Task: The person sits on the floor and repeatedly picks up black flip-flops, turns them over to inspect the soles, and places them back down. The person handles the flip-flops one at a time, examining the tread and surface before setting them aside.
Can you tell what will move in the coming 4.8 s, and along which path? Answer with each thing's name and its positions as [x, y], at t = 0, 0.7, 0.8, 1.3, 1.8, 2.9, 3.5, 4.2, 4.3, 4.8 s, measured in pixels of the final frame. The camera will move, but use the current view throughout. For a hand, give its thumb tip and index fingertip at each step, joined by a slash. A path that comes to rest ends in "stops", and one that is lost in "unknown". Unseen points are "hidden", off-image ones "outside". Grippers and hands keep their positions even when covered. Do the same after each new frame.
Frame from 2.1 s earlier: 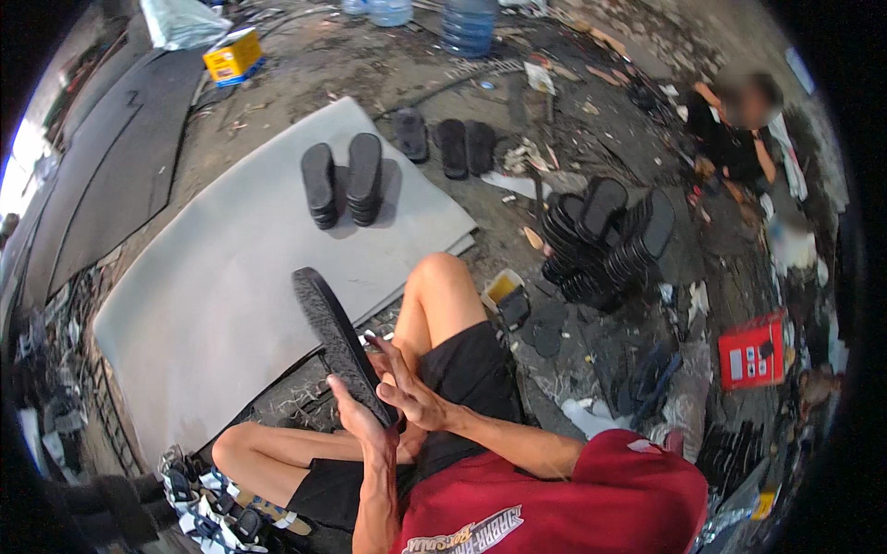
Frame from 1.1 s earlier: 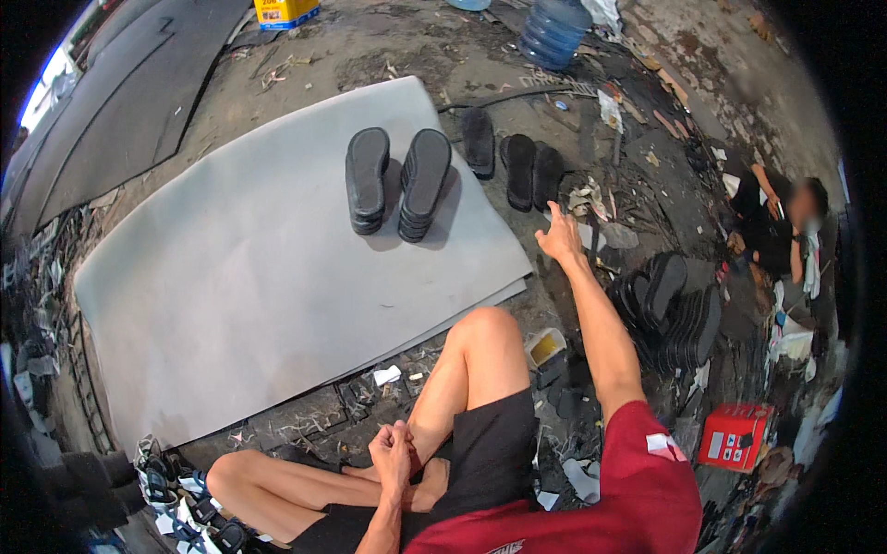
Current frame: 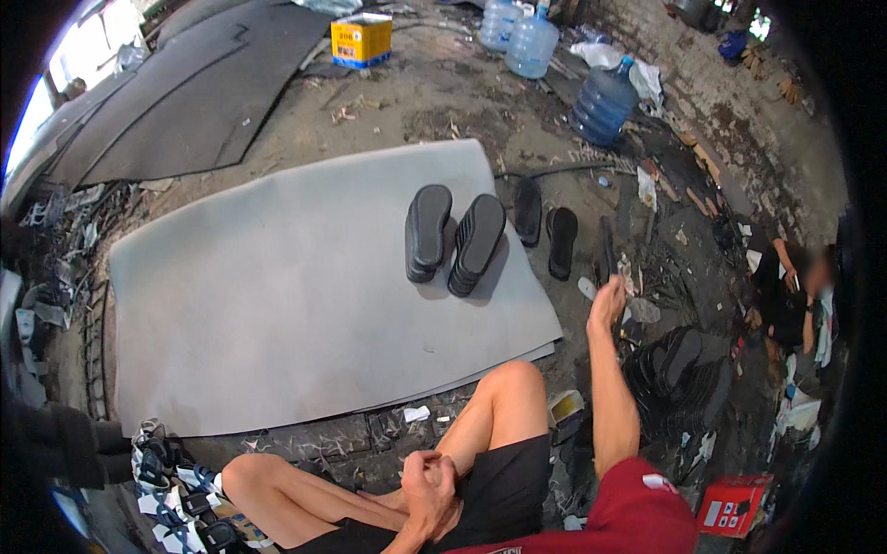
black treaded outsole: [607, 253] [406, 513] [405, 516] [452, 500] outside outside outside outside outside outside
black flip-flop footbed: [604, 253] [382, 515] [380, 519] outside outside outside outside [426, 553] outside outside
left hand: [447, 457]/[435, 456] [423, 514]/[333, 467] [407, 519]/[343, 471] [264, 529]/[276, 479] outside/[270, 503] outside/[311, 509] outside/[314, 518] [398, 546]/[456, 511] [417, 541]/[482, 522] outside/[487, 526]
right hand: [616, 276]/[618, 272] [434, 548]/[421, 507] [436, 536]/[421, 499] [486, 452]/[438, 470] outside/[411, 547] outside outside [510, 466]/[499, 455] [505, 478]/[495, 462] [482, 506]/[485, 488]

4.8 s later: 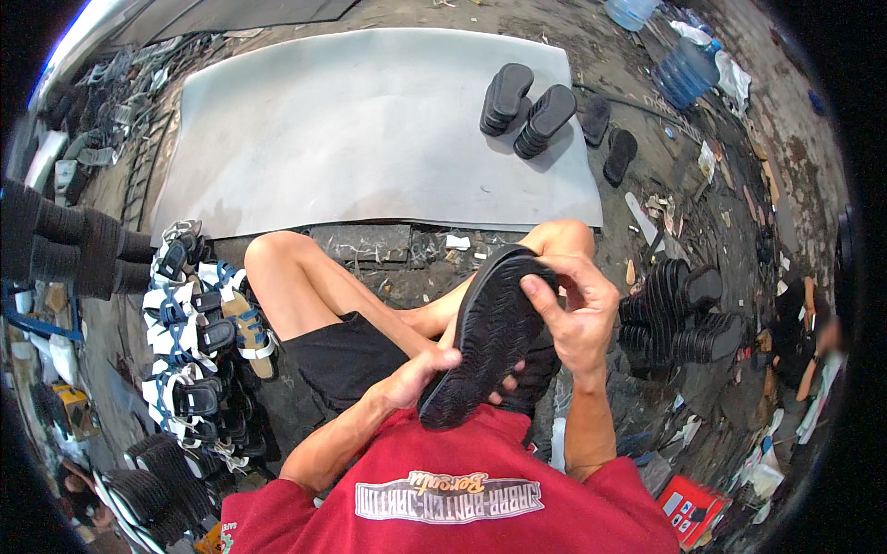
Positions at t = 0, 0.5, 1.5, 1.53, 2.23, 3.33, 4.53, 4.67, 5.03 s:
black treaded outsole: [488, 337] [458, 350] [466, 282] [446, 291] [458, 276] [481, 202] [707, 291] stops
black flip-flop footbed: [467, 316] [437, 302] [467, 282] [446, 291] [467, 254] [480, 202] [707, 290] stops
left hand: [457, 345]/[511, 340] [477, 316]/[475, 266] [440, 247]/[439, 268] [435, 248]/[436, 270] [335, 227]/[363, 239] [416, 253]/[424, 255] [435, 271]/[442, 305] [440, 270]/[449, 308] [461, 283]/[462, 297]
right hand: [524, 283]/[532, 263] [485, 312]/[491, 287] [483, 246]/[471, 274] [480, 247]/[468, 277] [454, 264]/[453, 269] [478, 257]/[483, 243] [604, 180]/[626, 170] [604, 180]/[627, 169] [619, 167]/[630, 164]

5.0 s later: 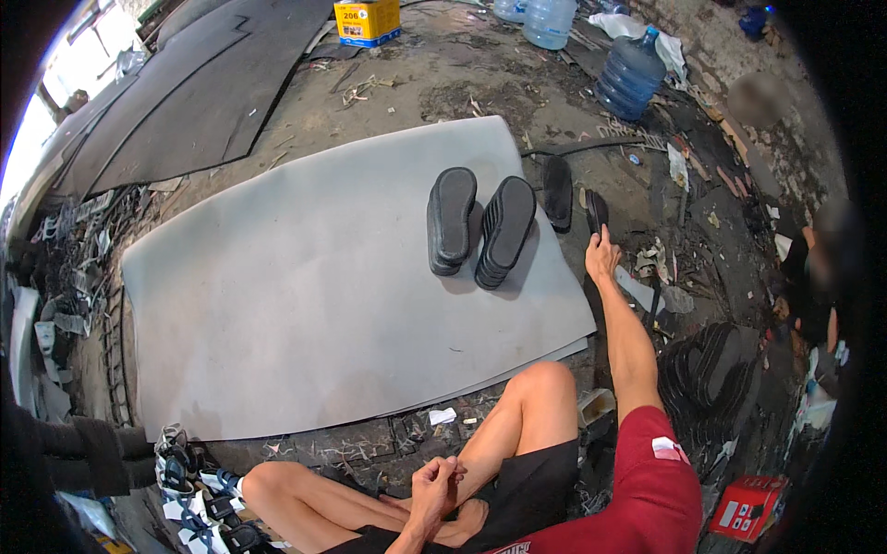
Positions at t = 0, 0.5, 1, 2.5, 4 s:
black treaded outsole: [597, 216] [441, 460] [448, 502] outside outside
black flip-flop footbed: [593, 216] [429, 464] [394, 542] outside outside
left hand: [454, 459]/[459, 471] [460, 491]/[464, 465] [406, 536]/[392, 494] outside/[319, 542] outside/[331, 539]
right hand: [593, 237]/[604, 226] [499, 494]/[479, 474] [479, 510]/[468, 489] outside outside

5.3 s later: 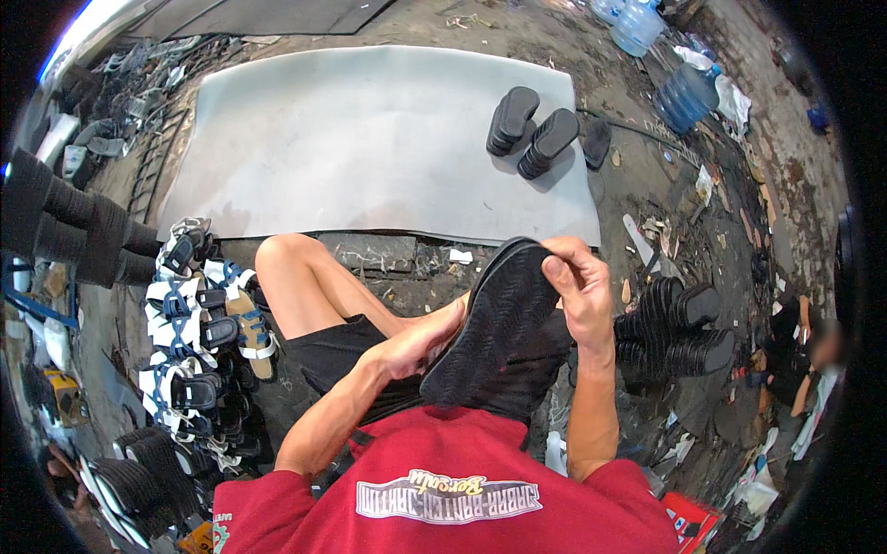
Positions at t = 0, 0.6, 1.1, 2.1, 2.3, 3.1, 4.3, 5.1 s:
black treaded outsole: [492, 323] [477, 344] [474, 347] [431, 312] [438, 323] [470, 263] [379, 220] [713, 243]
black flip-flop footbed: [475, 302] [461, 307] [450, 336] [431, 312] [436, 310] [466, 262] [378, 221] [714, 243]
left hand: [461, 293]/[500, 298] [445, 281]/[512, 305] [431, 309]/[489, 293] [401, 283]/[409, 300] [385, 265]/[410, 288] [402, 277]/[427, 275] [353, 275]/[392, 283] [431, 296]/[435, 307]
right hand: [542, 263]/[540, 262] [509, 292]/[528, 276] [493, 296]/[522, 271] [449, 279]/[443, 298] [473, 281]/[462, 298] [518, 264]/[507, 250] [425, 282]/[440, 250] [681, 241]/[713, 248]

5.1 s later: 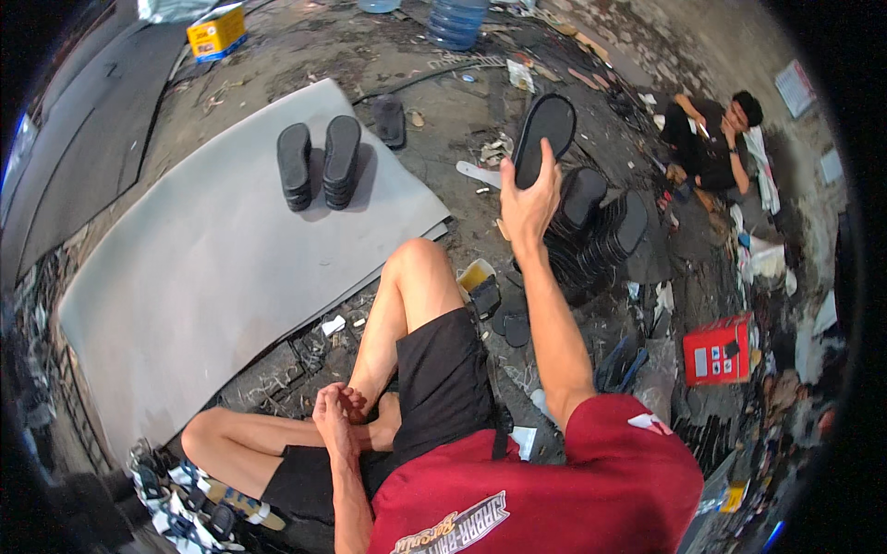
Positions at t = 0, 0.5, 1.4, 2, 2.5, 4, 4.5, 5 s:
black treaded outsole: [543, 140] [580, 185] [579, 193] stops
black flip-flop footbed: [543, 140] [579, 185] [577, 193] stops
black treaded outsole: [389, 120] [389, 120] [389, 120] [401, 115] [295, 341] [336, 436] [338, 385] [327, 408]
black flip-flop footbed: [389, 120] [389, 120] [389, 120] [394, 119] [300, 376] [277, 446] [277, 464] [298, 504]
left hand: [329, 384]/[341, 387] [332, 387]/[344, 389] [353, 388]/[365, 390] [362, 381]/[358, 379] [350, 398]/[341, 356] [231, 431]/[237, 395] [199, 466]/[195, 409] [221, 487]/[230, 455]
right hand: [509, 163]/[548, 142] [559, 187]/[590, 177] [387, 145]/[398, 124] [418, 135]/[413, 149] [386, 376]/[364, 374] [352, 455]/[324, 438] [380, 397]/[328, 377] [354, 424]/[322, 370]

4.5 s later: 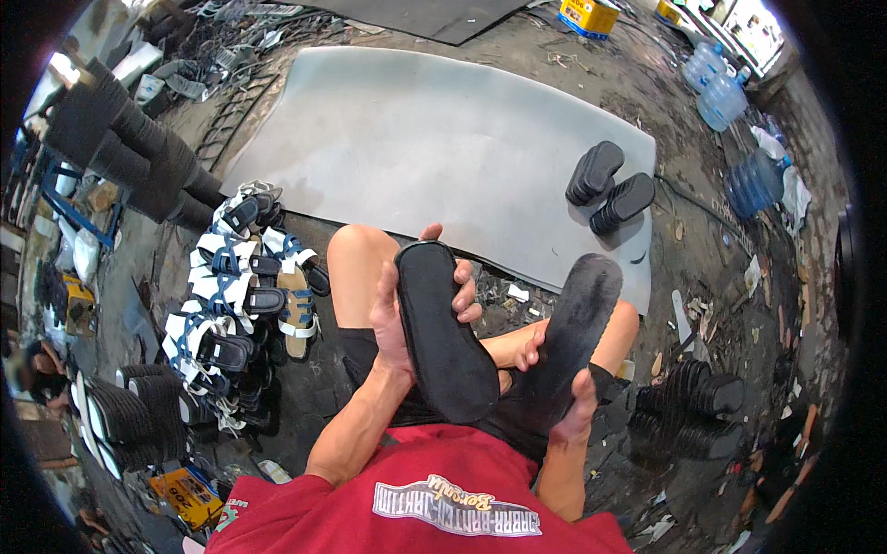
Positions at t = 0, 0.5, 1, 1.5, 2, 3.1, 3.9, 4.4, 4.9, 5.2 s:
black treaded outsole: [571, 339] [546, 344] [536, 360] [540, 349] [492, 348] [472, 347] [554, 377] [551, 385] [512, 406] [512, 407]
black flip-flop footbed: [443, 332] [445, 377] [443, 388] [457, 353] [451, 352] [446, 354] [547, 351] [542, 358] [518, 350] [509, 359]
left hand: [385, 263]/[440, 231] [406, 299]/[444, 289] [409, 308]/[459, 305] [403, 301]/[465, 255] [433, 315]/[488, 249] [451, 290]/[473, 260] [507, 375]/[563, 385] [515, 383]/[545, 424] [529, 395]/[550, 324] [515, 401]/[552, 343]
right hand: [595, 374]/[548, 326] [564, 373]/[551, 319] [554, 375]/[543, 328] [519, 403]/[539, 350] [456, 411]/[493, 360] [462, 398]/[496, 334] [616, 330]/[611, 321] [594, 340]/[604, 332] [538, 376]/[544, 356] [537, 375]/[551, 353]

